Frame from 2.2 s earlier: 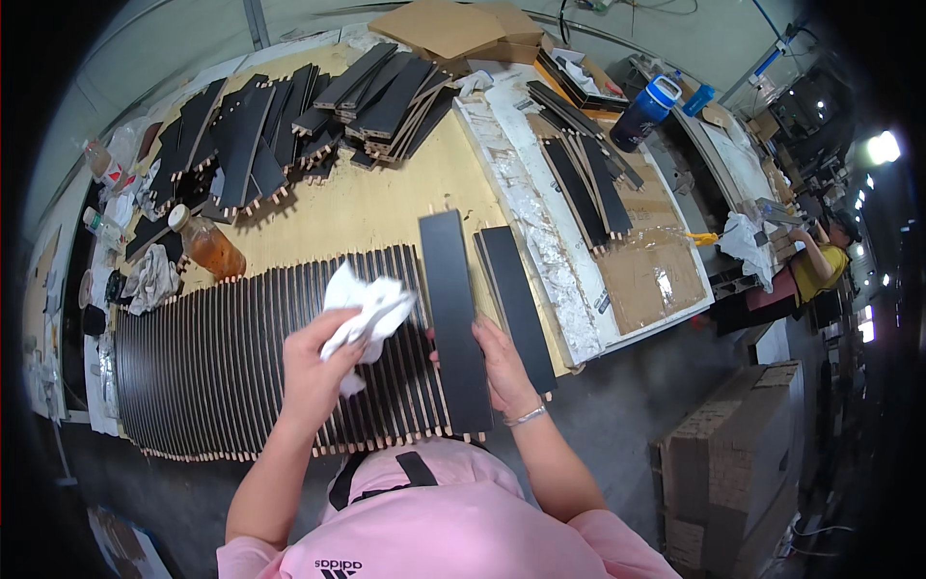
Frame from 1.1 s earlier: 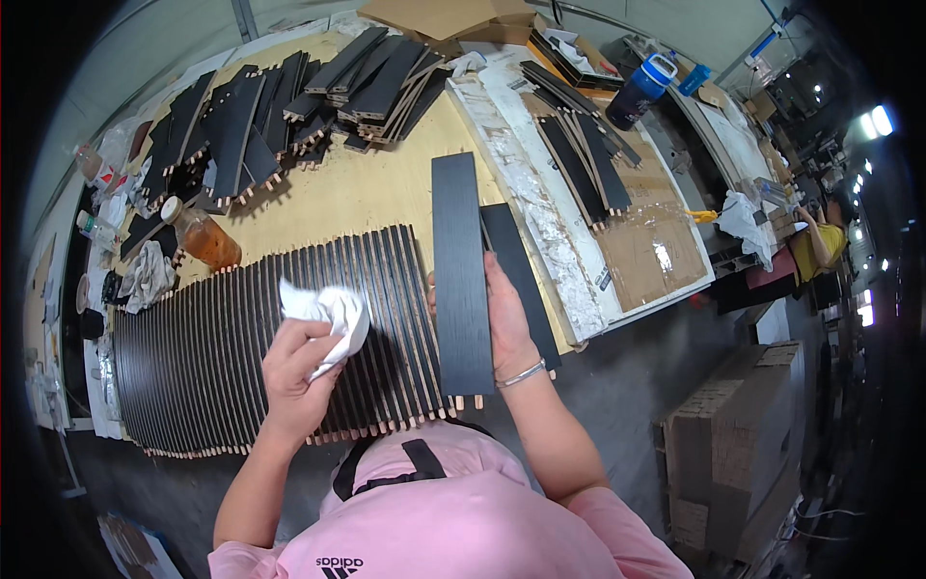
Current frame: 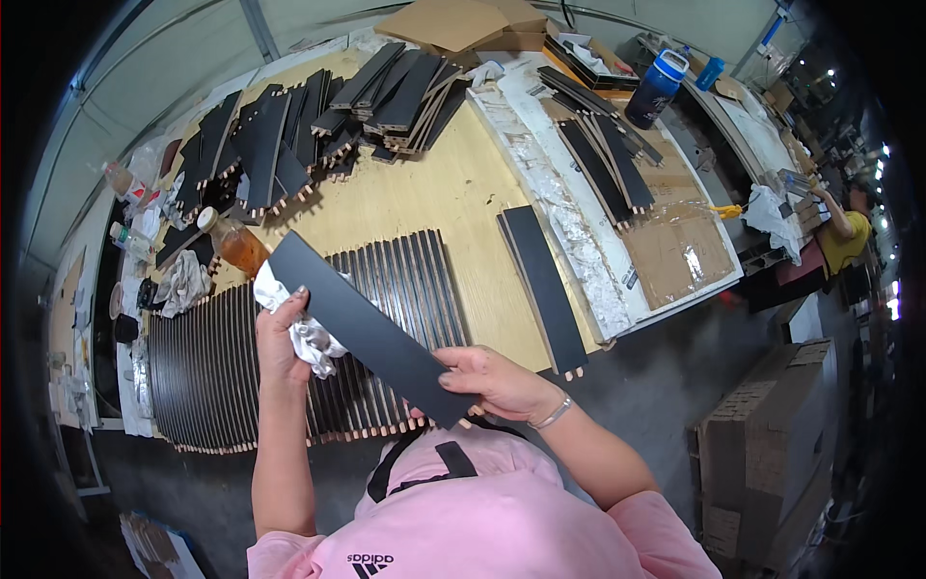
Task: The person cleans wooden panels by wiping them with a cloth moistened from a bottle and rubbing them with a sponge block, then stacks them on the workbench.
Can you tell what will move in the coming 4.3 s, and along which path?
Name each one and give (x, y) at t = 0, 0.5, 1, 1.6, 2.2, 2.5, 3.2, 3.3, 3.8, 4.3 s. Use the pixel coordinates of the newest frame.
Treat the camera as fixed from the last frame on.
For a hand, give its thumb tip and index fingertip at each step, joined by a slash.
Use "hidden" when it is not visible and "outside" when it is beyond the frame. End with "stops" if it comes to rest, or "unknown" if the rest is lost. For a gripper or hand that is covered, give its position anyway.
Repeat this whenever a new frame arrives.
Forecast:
white wiping cloth: (301, 327) (296, 328) (311, 337) (303, 249) (346, 308) (332, 260) (459, 361) (462, 343) (342, 312) (354, 331)
black wooden panel with dowels: (370, 330) (366, 331) (378, 347) (408, 365) (433, 333) (471, 338) (474, 276) (454, 311) (474, 348) (529, 303)
left hand: (303, 295)/(302, 281) (299, 301)/(295, 278) (316, 303)/(317, 289) (298, 252)/(303, 240) (346, 287)/(354, 273) (310, 252)/(324, 228) (450, 407)/(481, 384) (442, 376)/(462, 344) (333, 301)/(336, 283) (346, 318)/(348, 304)
right hand: (436, 378)/(407, 375) (455, 387)/(423, 379) (447, 376)/(416, 375) (446, 430)/(455, 402) (459, 394)/(474, 347) (489, 362)/(451, 366) (503, 286)/(455, 305) (494, 312)/(449, 332) (507, 343)/(460, 376) (556, 286)/(510, 304)

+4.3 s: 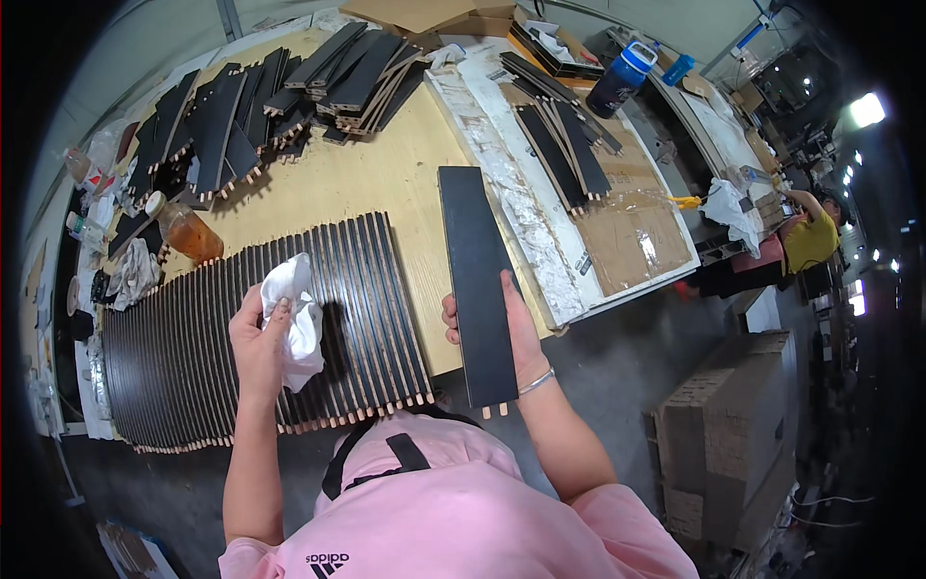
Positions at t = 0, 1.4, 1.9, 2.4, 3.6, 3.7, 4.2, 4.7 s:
white wiping cloth: (297, 318) (330, 321) (365, 336) (300, 264) (371, 310) (416, 404) (334, 364) (281, 342)
black wooden panel with dowels: (477, 287) (502, 275) stops
black wooden panel with dowels: (408, 304) (422, 295) (448, 251) (399, 334) (402, 377) (419, 332) (315, 420) (368, 435)
left hand: (288, 305)/(290, 290) (321, 308)/(319, 278) (357, 373)/(371, 338) (296, 278)/(301, 251) (370, 347)/(371, 307) (407, 445)/(441, 431) (312, 390)/(319, 372) (268, 326)/(278, 314)
right hand: (506, 270)/(456, 288) (437, 303)/(423, 313) (472, 252)/(426, 258) (426, 343)/(394, 333) (422, 347)/(379, 372) (455, 309)/(403, 312) (371, 388)/(328, 391) (433, 410)/(371, 409)

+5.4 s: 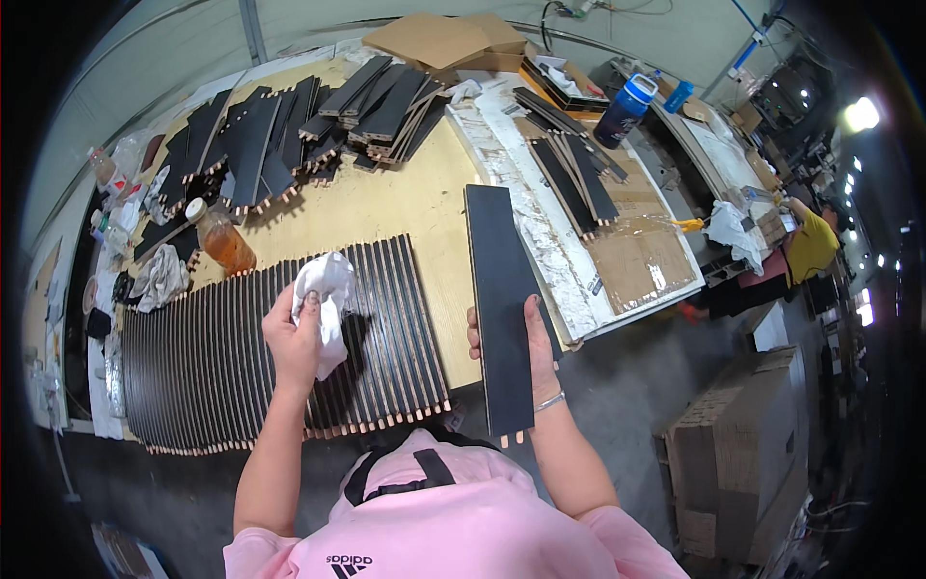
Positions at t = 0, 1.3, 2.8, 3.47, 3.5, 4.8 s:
white wiping cloth: (327, 304) (313, 281) (328, 298) (346, 292) (356, 280) (315, 261)
black wooden panel with dowels: (501, 308) (430, 288) (512, 268) (522, 281) stops
black wooden panel with dowels: (430, 318) (430, 318) (430, 318) (441, 297) (433, 293) (413, 349)
left hand: (314, 298)/(314, 280) (327, 317)/(349, 313) (352, 331)/(342, 290) (338, 292)/(337, 260) (347, 278)/(343, 243) (305, 237)/(316, 234)
right hand: (538, 295)/(480, 303) (435, 306)/(434, 271) (502, 285)/(532, 248) (448, 302)/(428, 306) (447, 297)/(421, 299) (445, 360)/(401, 371)

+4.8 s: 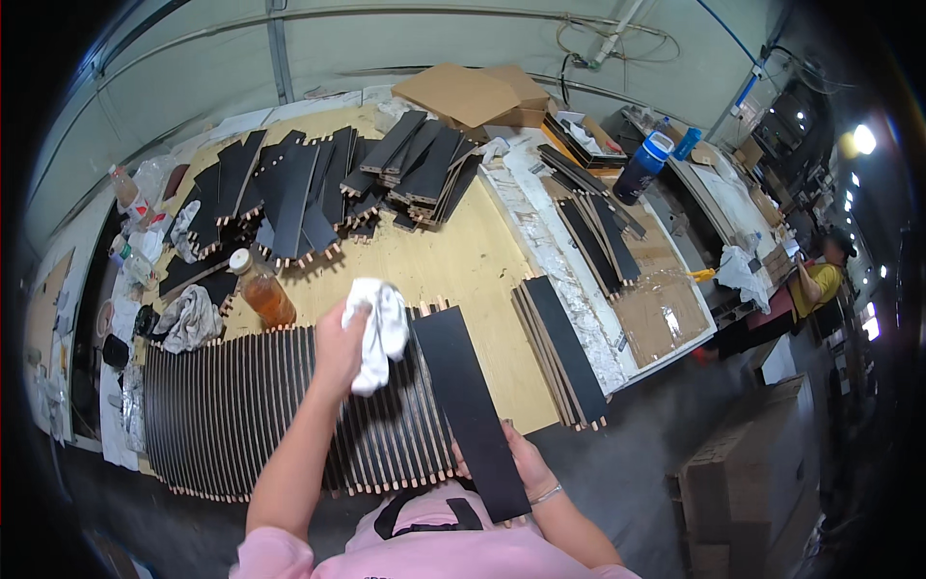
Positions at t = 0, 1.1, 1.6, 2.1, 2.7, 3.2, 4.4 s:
white wiping cloth: (376, 330) (482, 339) (470, 415) (407, 377) (464, 435) (491, 453) (385, 304)
black wooden panel with dowels: (470, 413) (494, 393) (507, 367) (523, 366) (530, 383) (557, 386) (472, 422)
left hand: (369, 308)/(377, 303) (474, 376)/(477, 348) (461, 454)/(489, 432) (405, 396)/(419, 375) (476, 458)/(483, 429) (492, 485)/(513, 470) (384, 325)/(390, 306)
right hand: (501, 422)/(460, 433) (514, 386)/(476, 388) (525, 364)/(489, 362) (549, 359)/(499, 363) (547, 369)/(516, 375) (583, 373)/(542, 377) (507, 439)/(466, 439)

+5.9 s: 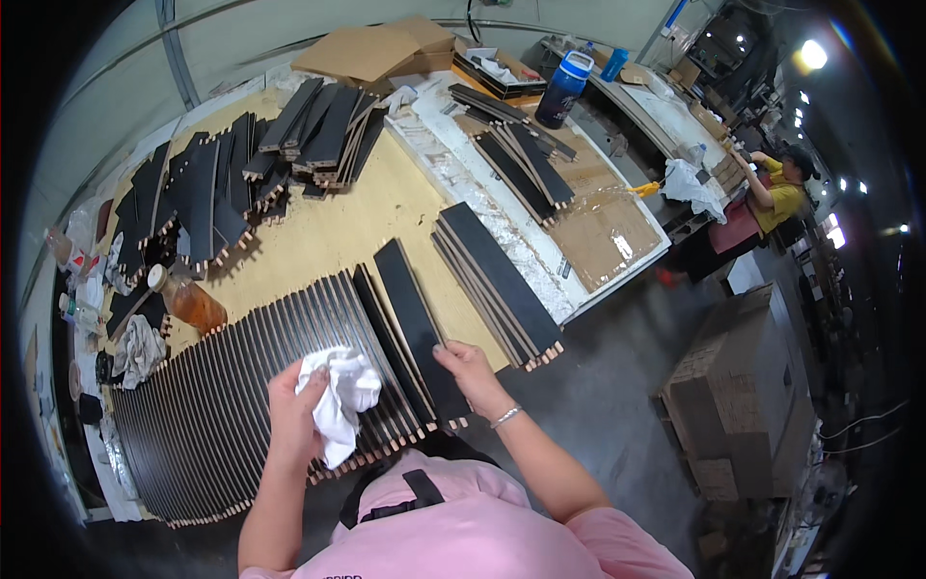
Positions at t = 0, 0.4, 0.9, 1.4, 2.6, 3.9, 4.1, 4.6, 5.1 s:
white wiping cloth: (342, 397) (425, 436) (288, 279) (298, 295) (365, 375) (238, 427) (223, 435) (181, 418) (182, 408)
bottle of amber liquid: (190, 301) (190, 301) (190, 301) (190, 301) (190, 301) (190, 301) (190, 301) (155, 326) (185, 340)
black wooden panel with dowels: (421, 330) (440, 306) (381, 389) (402, 393) (442, 317) (321, 380) stops
left hand: (326, 369)/(336, 357) (396, 454)/(425, 438) (292, 285)/(296, 261) (290, 276)/(294, 266) (356, 415)/(370, 383) (198, 428)/(209, 406) (190, 432)/(201, 410) (159, 419)/(164, 402) (161, 404)/(165, 387)
right hand: (436, 351)/(431, 365) (466, 309)/(423, 325) (424, 397)/(389, 412) (443, 405)/(409, 414) (472, 304)/(420, 326) (305, 316)/(297, 308) (228, 315)/(218, 268) (166, 349)/(145, 306) (190, 341)/(165, 333)

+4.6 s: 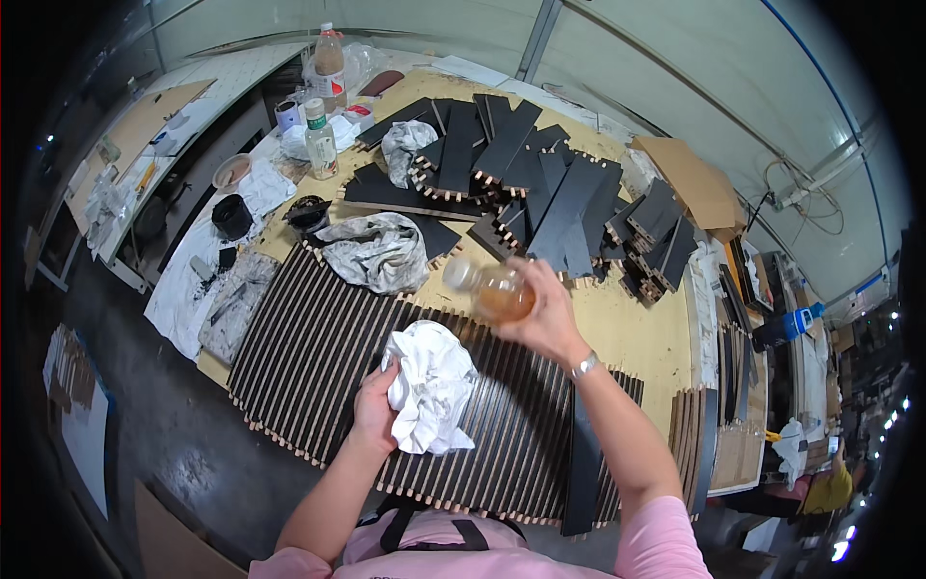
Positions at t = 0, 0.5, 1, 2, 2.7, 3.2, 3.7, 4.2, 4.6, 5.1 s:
white wiping cloth: (430, 386) (441, 379) (436, 381) (568, 437) (586, 456) (594, 373) (653, 435) (652, 401) (667, 490) (665, 496)
bottle of amber liquid: (493, 291) (529, 342) (507, 326) (506, 263) stops
black wooden panel with dowels: (583, 460) (583, 460) (583, 460) (583, 460) (583, 460) (594, 442) (609, 483) (616, 485) (674, 453) (648, 445)
left hand: (395, 363)/(415, 351) (413, 352)/(429, 339) (403, 354)/(423, 342) (570, 459)/(597, 445) (586, 487)/(610, 482) (596, 386)/(616, 379) (638, 453)/(658, 439) (638, 419)/(662, 400) (656, 497)/(680, 478) (638, 532)/(667, 518)
right hand: (497, 328)/(506, 266) (543, 354)/(521, 321) (525, 349)/(519, 306) (570, 500)/(606, 474) (572, 498)/(603, 476) (574, 499)/(609, 477) (627, 499)/(603, 495) (638, 497)/(613, 493) (685, 474)/(666, 466) (662, 481)/(645, 467)

